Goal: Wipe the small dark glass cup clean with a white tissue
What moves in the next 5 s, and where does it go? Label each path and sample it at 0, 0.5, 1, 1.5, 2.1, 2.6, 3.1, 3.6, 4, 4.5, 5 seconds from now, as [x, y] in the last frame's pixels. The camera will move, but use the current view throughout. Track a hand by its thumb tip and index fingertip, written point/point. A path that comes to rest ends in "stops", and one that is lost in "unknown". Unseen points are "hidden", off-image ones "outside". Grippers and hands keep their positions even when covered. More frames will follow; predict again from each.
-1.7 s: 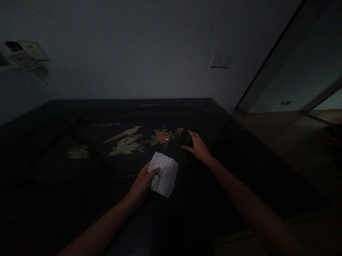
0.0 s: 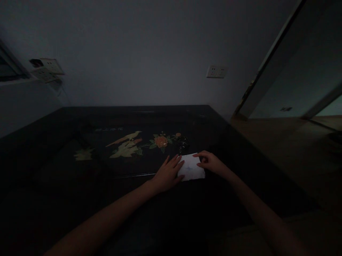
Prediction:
left hand: [183, 177]/[186, 162] [183, 181]/[184, 162] [182, 180]/[182, 162] [183, 180]/[183, 161] [154, 186]/[144, 191] [152, 195]/[147, 200] [161, 194]/[147, 205] [158, 197]/[143, 207] [158, 197]/[143, 206] [158, 195]/[144, 204] [158, 192]/[144, 201]
right hand: [197, 164]/[193, 156] [190, 174]/[187, 159] [194, 173]/[189, 156] [192, 175]/[187, 159] [161, 188]/[165, 195] [160, 191]/[168, 197] [162, 192]/[170, 202] [163, 195]/[175, 205] [161, 195]/[171, 204] [159, 195]/[169, 203] [159, 192]/[169, 201]

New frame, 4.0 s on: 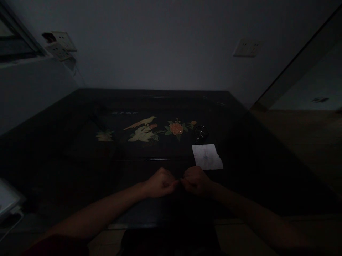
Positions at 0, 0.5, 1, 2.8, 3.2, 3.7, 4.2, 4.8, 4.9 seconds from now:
left hand: [179, 183]/[165, 188] [179, 181]/[166, 187] [179, 178]/[165, 184] [180, 178]/[167, 185] [180, 178]/[168, 185] [180, 181]/[168, 187] [180, 175]/[177, 179] [179, 172]/[180, 174] [179, 171]/[180, 174]
right hand: [181, 181]/[191, 189] [180, 180]/[188, 188] [179, 178]/[188, 186] [253, 151]/[261, 157] [258, 148]/[264, 156] [186, 185]/[191, 191] [179, 173]/[183, 178] [191, 156]/[196, 163] [193, 154]/[198, 160]

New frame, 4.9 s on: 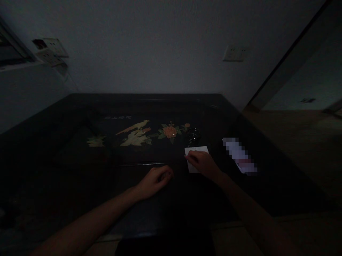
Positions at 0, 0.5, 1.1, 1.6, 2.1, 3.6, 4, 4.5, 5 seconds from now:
small dark glass cup: [193, 136] [193, 136] [192, 136] [194, 134] [172, 132] [139, 135] stops
white tissue: [198, 158] [199, 159] [200, 160] [199, 159] [199, 159] [150, 165] [136, 165] [131, 164] [129, 163]
left hand: [171, 175]/[172, 178] [171, 179]/[178, 178] [192, 146]/[189, 130] [198, 143]/[191, 124] [178, 138]/[170, 124] [143, 142]/[136, 129] [143, 142]/[136, 129] [139, 140]/[136, 127] [138, 140]/[137, 129]
right hand: [185, 156]/[190, 163] [197, 148]/[199, 153] [200, 149]/[201, 151] [202, 148]/[204, 145] [199, 150]/[201, 146] [157, 155]/[158, 151] [146, 158]/[144, 150] [135, 174]/[131, 160] [130, 173]/[128, 160]

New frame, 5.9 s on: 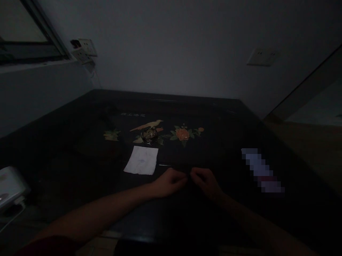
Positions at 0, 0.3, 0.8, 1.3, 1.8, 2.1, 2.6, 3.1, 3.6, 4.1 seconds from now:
left hand: [189, 183]/[178, 189] [190, 184]/[179, 193] [189, 185]/[181, 195] stops
right hand: [190, 173]/[196, 182] [186, 178]/[191, 186] [184, 177]/[190, 185] [184, 178]/[190, 186] [185, 178]/[190, 186] [185, 178]/[190, 186] [185, 178]/[190, 186] stops

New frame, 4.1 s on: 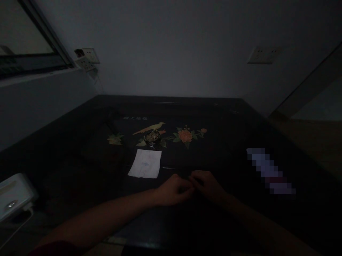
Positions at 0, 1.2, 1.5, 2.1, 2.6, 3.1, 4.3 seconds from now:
small dark glass cup: [153, 138] [153, 138] [153, 138] [182, 145] [182, 147] [184, 152] [185, 148]
white tissue: [145, 164] [148, 166] [152, 165] [211, 151] [208, 143] [193, 150] [192, 150]
left hand: [194, 191]/[187, 199] [158, 145]/[151, 130] [158, 144]/[152, 133] [189, 153]/[180, 138] [186, 158]/[180, 139] [188, 161]/[184, 143] [187, 157]/[187, 147]
right hand: [190, 178]/[196, 187] [157, 158]/[161, 153] [164, 157]/[164, 155] [218, 140]/[218, 143] [221, 144]/[216, 149] [192, 165]/[188, 151] [197, 164]/[186, 156]

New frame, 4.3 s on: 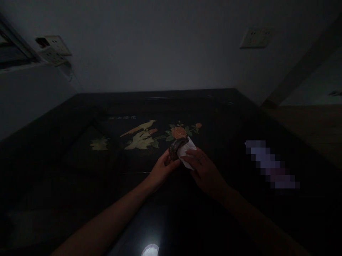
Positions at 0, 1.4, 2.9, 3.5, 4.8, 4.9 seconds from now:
white tissue: [187, 152] [187, 156] [192, 155] [190, 156] [185, 160] [186, 159]
left hand: [182, 161]/[182, 148] [181, 160]/[181, 148] [183, 160]/[184, 149] [177, 154]/[180, 146] [175, 152]/[177, 143] [175, 151]/[177, 144]
right hand: [193, 166]/[181, 158] [185, 169]/[180, 157] [187, 166]/[181, 158] [182, 170]/[177, 158] [181, 171]/[172, 162] [183, 170]/[173, 161]

